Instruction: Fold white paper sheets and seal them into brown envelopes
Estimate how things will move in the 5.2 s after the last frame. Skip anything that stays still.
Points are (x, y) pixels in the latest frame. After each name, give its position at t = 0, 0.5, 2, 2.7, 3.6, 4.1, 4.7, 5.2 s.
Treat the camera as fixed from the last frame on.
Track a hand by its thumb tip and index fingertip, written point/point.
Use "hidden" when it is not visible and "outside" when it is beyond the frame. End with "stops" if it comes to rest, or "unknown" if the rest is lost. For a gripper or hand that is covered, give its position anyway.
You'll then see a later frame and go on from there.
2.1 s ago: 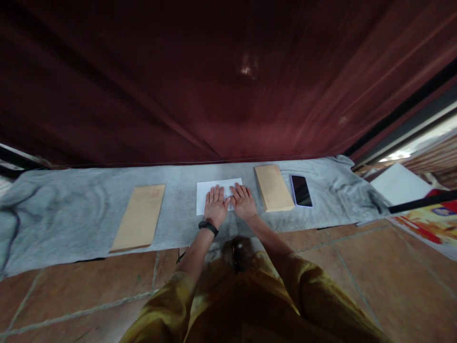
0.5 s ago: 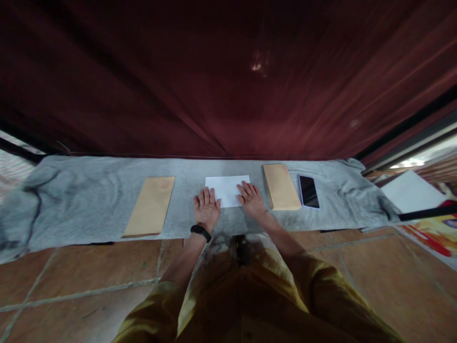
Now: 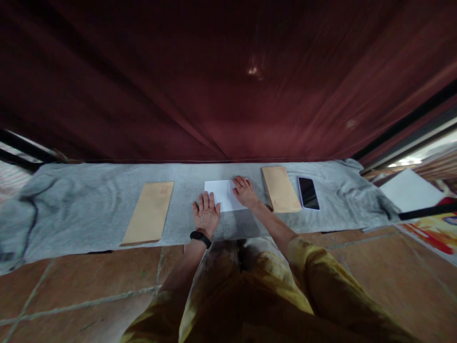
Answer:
white paper sheet: (227, 195) (229, 197) (233, 207) (233, 201) stops
right hand: (234, 189)/(232, 181) (228, 186)/(226, 178) (245, 207)/(247, 209) (253, 215)/(246, 206) (248, 213)/(244, 211) (248, 204)/(248, 211) (247, 212)/(244, 212) (247, 207)/(248, 216)

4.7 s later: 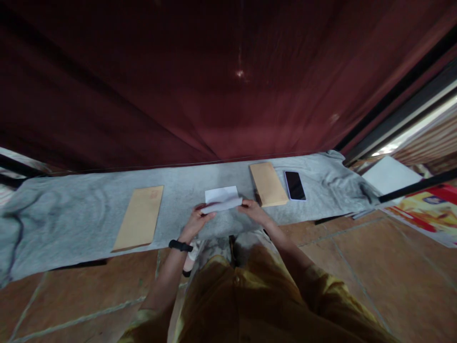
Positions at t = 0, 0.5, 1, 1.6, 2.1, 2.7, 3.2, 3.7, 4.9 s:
left hand: (216, 213)/(217, 213) (212, 207)/(211, 215) (210, 200)/(210, 209) (210, 200)/(207, 206) (210, 200)/(206, 206) (209, 201)/(206, 206) (209, 201)/(206, 206) (209, 201)/(206, 206) (208, 201)/(203, 199)
right hand: (237, 209)/(234, 209) (236, 204)/(238, 213) (236, 198)/(238, 201) stops

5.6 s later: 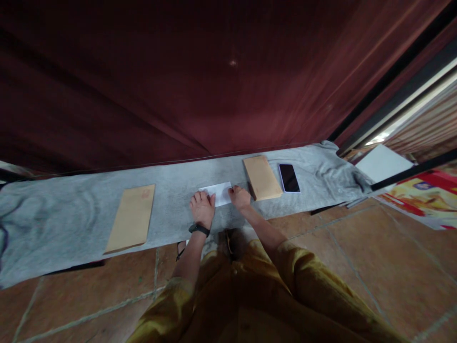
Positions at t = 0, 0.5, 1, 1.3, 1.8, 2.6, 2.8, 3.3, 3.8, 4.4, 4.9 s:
left hand: (213, 196)/(205, 195) (215, 196)/(206, 196) (215, 196)/(206, 196) (208, 199)/(207, 196) (211, 199)/(207, 196) (198, 205)/(199, 196) (201, 204)/(200, 194) (228, 204)/(222, 191) (215, 204)/(208, 193) (206, 206)/(199, 194) (222, 217)/(221, 204)
right hand: (231, 190)/(234, 193) (230, 191)/(233, 189) (223, 195)/(223, 188) (210, 198)/(207, 194) (214, 199)/(214, 190) (221, 200)/(225, 188) (221, 200)/(225, 188) (225, 202)/(225, 189) (222, 200)/(224, 188) (224, 200)/(226, 189) (223, 200)/(222, 191)

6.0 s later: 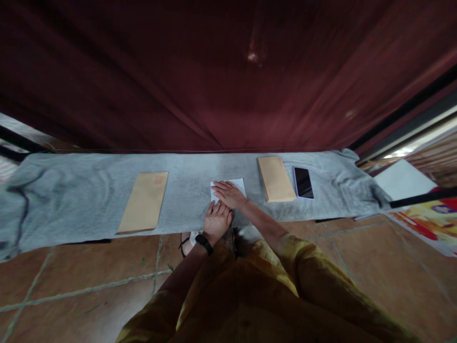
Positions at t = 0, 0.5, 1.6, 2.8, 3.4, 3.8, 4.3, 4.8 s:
white paper sheet: (228, 190) (228, 191) (227, 191) (227, 191) (231, 178) (224, 187) (225, 191) (226, 194)
left hand: (230, 213)/(232, 207) (230, 213)/(232, 206) (224, 215)/(218, 201) (233, 203)/(235, 197) (228, 187)/(230, 187) (220, 195)/(216, 198) (211, 198)/(208, 195) (212, 202)/(209, 195)
right hand: (216, 195)/(211, 190) (217, 192)/(213, 186) (238, 198)/(238, 187) (248, 195)/(243, 187) (251, 192)/(246, 186) (244, 193)/(240, 186) (243, 195)/(241, 189) (245, 196)/(244, 189)

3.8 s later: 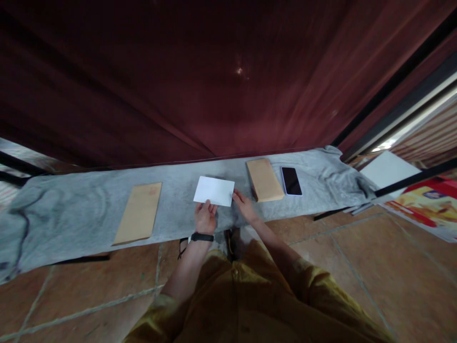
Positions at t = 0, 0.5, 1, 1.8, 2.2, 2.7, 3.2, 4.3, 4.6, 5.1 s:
left hand: (211, 199)/(207, 203) (203, 203)/(200, 201) (205, 207)/(202, 201) (206, 208)/(204, 204) (209, 208)/(208, 203) (222, 206)/(216, 195) (216, 206)/(206, 195) (216, 206)/(205, 196) (216, 206)/(206, 196) (232, 210)/(230, 198)
right hand: (234, 196)/(231, 190) (234, 198)/(232, 192) (236, 199)/(235, 192) (233, 201)/(231, 194) (218, 217)/(215, 208) (221, 219)/(217, 208) (229, 218)/(229, 203) (225, 200)/(223, 190) (231, 200)/(231, 189) (234, 199)/(231, 190)

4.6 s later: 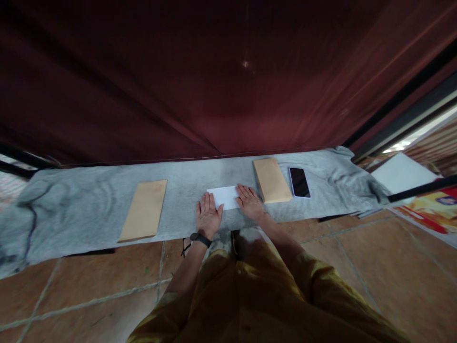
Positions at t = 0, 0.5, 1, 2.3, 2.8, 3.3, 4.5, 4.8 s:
left hand: (222, 206)/(211, 194) (238, 210)/(236, 197) (232, 218)/(222, 203) (239, 222)/(237, 208) (239, 222)/(237, 208) (235, 222)/(227, 206) (219, 204)/(213, 193) (196, 207)/(189, 195)

